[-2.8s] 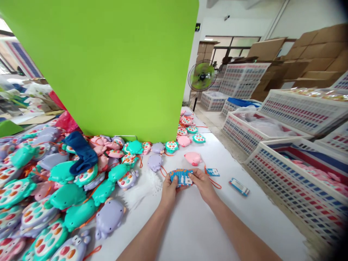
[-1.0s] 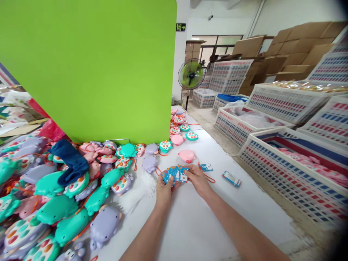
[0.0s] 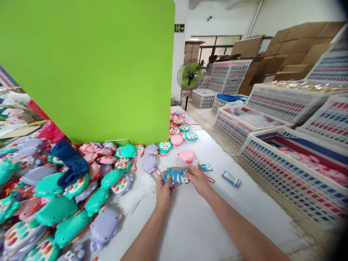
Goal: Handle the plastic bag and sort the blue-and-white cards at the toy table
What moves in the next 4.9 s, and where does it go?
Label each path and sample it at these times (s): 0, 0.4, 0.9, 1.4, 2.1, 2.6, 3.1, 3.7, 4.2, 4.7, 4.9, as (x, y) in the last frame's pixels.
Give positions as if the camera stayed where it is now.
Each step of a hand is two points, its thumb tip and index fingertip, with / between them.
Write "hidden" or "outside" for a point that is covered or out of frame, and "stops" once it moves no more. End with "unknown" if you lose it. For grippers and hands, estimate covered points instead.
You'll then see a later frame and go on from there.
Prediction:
left hand: (170, 174)/(169, 172) (172, 175)/(169, 172) (171, 174)/(171, 173) (172, 174)/(174, 173) (174, 176)/(173, 173) (175, 176)/(173, 172) (173, 175)/(172, 173) (175, 176)/(171, 174) stops

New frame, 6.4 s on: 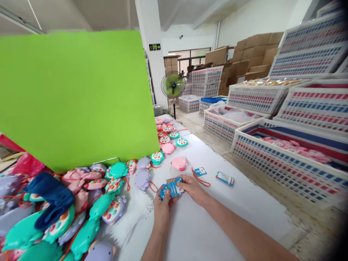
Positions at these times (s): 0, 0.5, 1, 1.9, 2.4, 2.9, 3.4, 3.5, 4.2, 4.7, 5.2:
right hand: (176, 183)/(174, 182) (176, 183)/(174, 182) (176, 183)/(174, 182) (176, 184)/(175, 182) (176, 184)/(175, 182) (176, 184)/(175, 183) (176, 184)/(174, 182) (176, 184)/(174, 183) (175, 184)/(174, 183) (174, 188)/(174, 186) (174, 190)/(173, 188)

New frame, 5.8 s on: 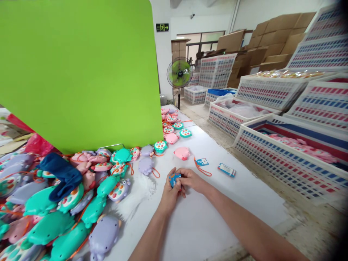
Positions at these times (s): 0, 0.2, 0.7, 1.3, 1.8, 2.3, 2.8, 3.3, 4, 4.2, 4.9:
stack of blue-and-white cards: (175, 179) (176, 175) (176, 176) (179, 174) (201, 134) (200, 136) stops
left hand: (180, 180)/(175, 169) (175, 177)/(173, 169) (174, 177)/(169, 167) (174, 176)/(172, 169) (173, 174)/(176, 171) (176, 176)/(177, 172) stops
right hand: (176, 180)/(174, 179) (177, 176)/(177, 176) (178, 183)/(174, 172) (176, 183)/(174, 176) (196, 134)/(198, 135) (195, 138)/(199, 138) (196, 137)/(201, 136) (196, 138)/(202, 138) stops

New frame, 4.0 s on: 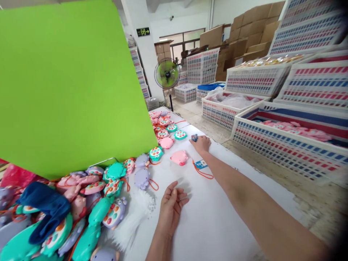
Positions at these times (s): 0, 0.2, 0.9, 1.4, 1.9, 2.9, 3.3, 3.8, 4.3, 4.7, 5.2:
right hand: (191, 140)/(198, 139) (191, 140)/(197, 140) (191, 141)/(196, 140) (191, 141)/(196, 140) (191, 140)/(196, 138) (197, 139)/(200, 135) stops

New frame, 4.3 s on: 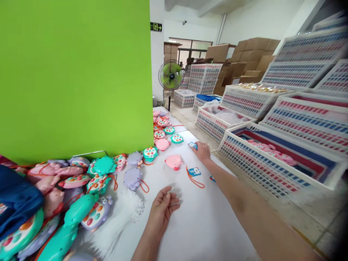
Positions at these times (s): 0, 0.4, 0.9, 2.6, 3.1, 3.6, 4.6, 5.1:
stack of blue-and-white cards: (193, 146) (193, 146) (194, 145) (189, 146) (185, 149) (165, 196) (164, 193) (164, 192)
left hand: (171, 193)/(171, 188) (171, 193)/(171, 188) (171, 193)/(171, 188) (172, 194)/(171, 188) (168, 192)/(170, 186) (158, 190)/(165, 183) (161, 188)/(164, 187) (160, 186)/(165, 187)
right hand: (192, 147)/(195, 144) (192, 147)/(195, 145) (194, 146)/(195, 142) (186, 144)/(188, 143) (187, 152)/(185, 149) (168, 198)/(162, 197) (166, 128)/(166, 128) (163, 124)/(163, 125)

